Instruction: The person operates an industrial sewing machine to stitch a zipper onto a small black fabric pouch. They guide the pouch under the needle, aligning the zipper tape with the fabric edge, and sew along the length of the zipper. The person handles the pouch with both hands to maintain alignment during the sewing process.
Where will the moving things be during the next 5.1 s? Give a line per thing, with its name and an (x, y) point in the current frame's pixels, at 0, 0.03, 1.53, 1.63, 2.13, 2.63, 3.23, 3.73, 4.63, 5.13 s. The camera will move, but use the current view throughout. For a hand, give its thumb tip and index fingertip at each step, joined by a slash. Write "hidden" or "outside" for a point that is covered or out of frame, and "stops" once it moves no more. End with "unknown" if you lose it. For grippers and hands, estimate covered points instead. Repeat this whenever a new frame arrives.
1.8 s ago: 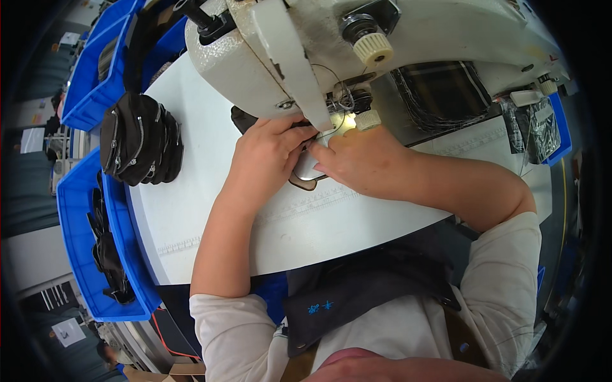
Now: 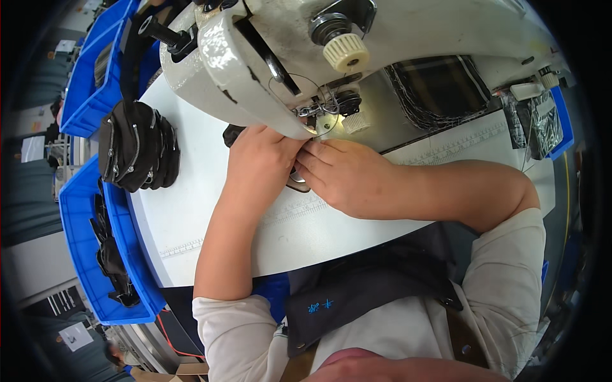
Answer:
black zippered fabric pouch: (263, 143) (263, 143) (271, 150) (272, 149) (271, 155) (272, 153) (272, 147) (269, 147) (266, 142) (264, 141)
left hand: (291, 144)/(303, 130) (292, 145)/(304, 131) (307, 161)/(319, 140) (307, 165)/(319, 142) (305, 171)/(316, 150) (308, 171)/(320, 153) (308, 159)/(320, 135) (311, 157)/(319, 134) (311, 152)/(316, 133) (310, 145)/(316, 128)
right hand: (326, 185)/(309, 165) (327, 185)/(311, 165) (351, 182)/(339, 163) (357, 187)/(343, 169) (353, 199)/(347, 182) (360, 201)/(342, 176) (355, 185)/(347, 170) (350, 185)/(344, 173) (346, 179)/(341, 167) (347, 168)/(333, 152)

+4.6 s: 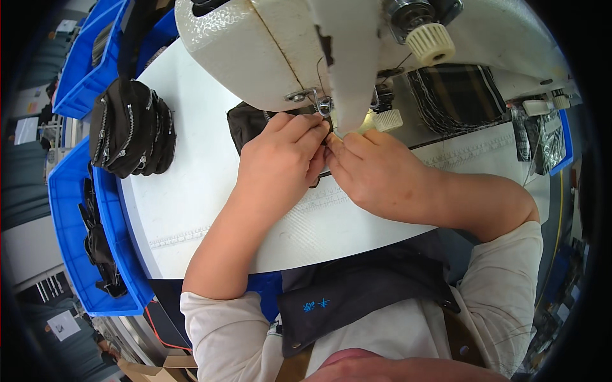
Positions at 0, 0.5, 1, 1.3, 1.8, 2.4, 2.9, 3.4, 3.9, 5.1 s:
left hand: (319, 145)/(326, 125) (319, 138)/(326, 120) (305, 132)/(315, 114) (288, 134)/(300, 126) (294, 144)/(304, 128) (297, 126)/(300, 116) (309, 137)/(317, 125) (313, 138)/(322, 124) (311, 141)/(323, 128) (315, 135)/(323, 121)
right hand: (353, 177)/(348, 164) (355, 165)/(342, 147) (356, 166)/(343, 148) (345, 163)/(341, 152) (345, 163)/(341, 154) (346, 166)/(333, 148) (344, 173)/(337, 156) (344, 175)/(339, 161) (345, 174)/(340, 160) (351, 161)/(340, 146)

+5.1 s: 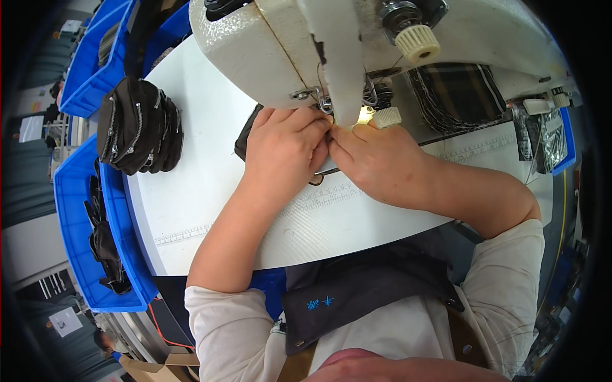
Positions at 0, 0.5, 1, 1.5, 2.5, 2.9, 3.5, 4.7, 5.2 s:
black zippered fabric pouch: (279, 137) (283, 142) (285, 147) (292, 150) (298, 152) (301, 149) (307, 154) (301, 138) (297, 128)
left hand: (319, 134)/(327, 121) (322, 137)/(328, 119) (316, 136)/(328, 117) (319, 135)/(330, 114) (305, 130)/(315, 124) (311, 134)/(324, 116) (320, 137)/(327, 121) (326, 152)/(335, 130) (318, 133)/(327, 115)
right hand: (355, 160)/(344, 145) (357, 159)/(347, 144) (356, 159)/(348, 143) (356, 154)/(350, 140) (353, 161)/(351, 153) (347, 171)/(348, 167) (357, 173)/(362, 167) (369, 159)/(359, 144) (362, 143)/(345, 124)

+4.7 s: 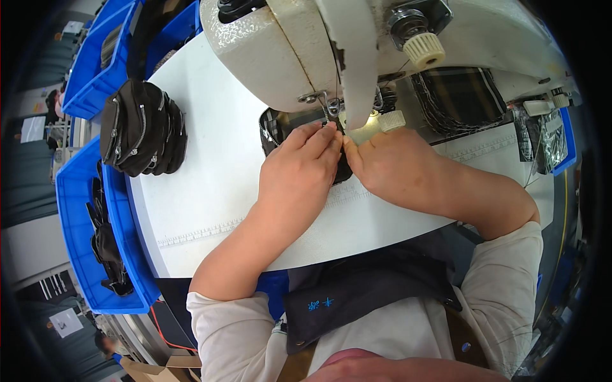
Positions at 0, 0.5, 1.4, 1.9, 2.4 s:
black zippered fabric pouch: (304, 141) (300, 131) (296, 119) (269, 122) (88, 197)
left hand: (329, 155)/(338, 133) (321, 136)/(330, 118) (317, 123)/(312, 103) (276, 118)/(272, 110) (82, 226)/(81, 212)
right hand: (372, 161)/(362, 147) (365, 146)/(348, 127) (367, 140)/(345, 121) (357, 133)/(339, 115) (366, 161)/(345, 144)

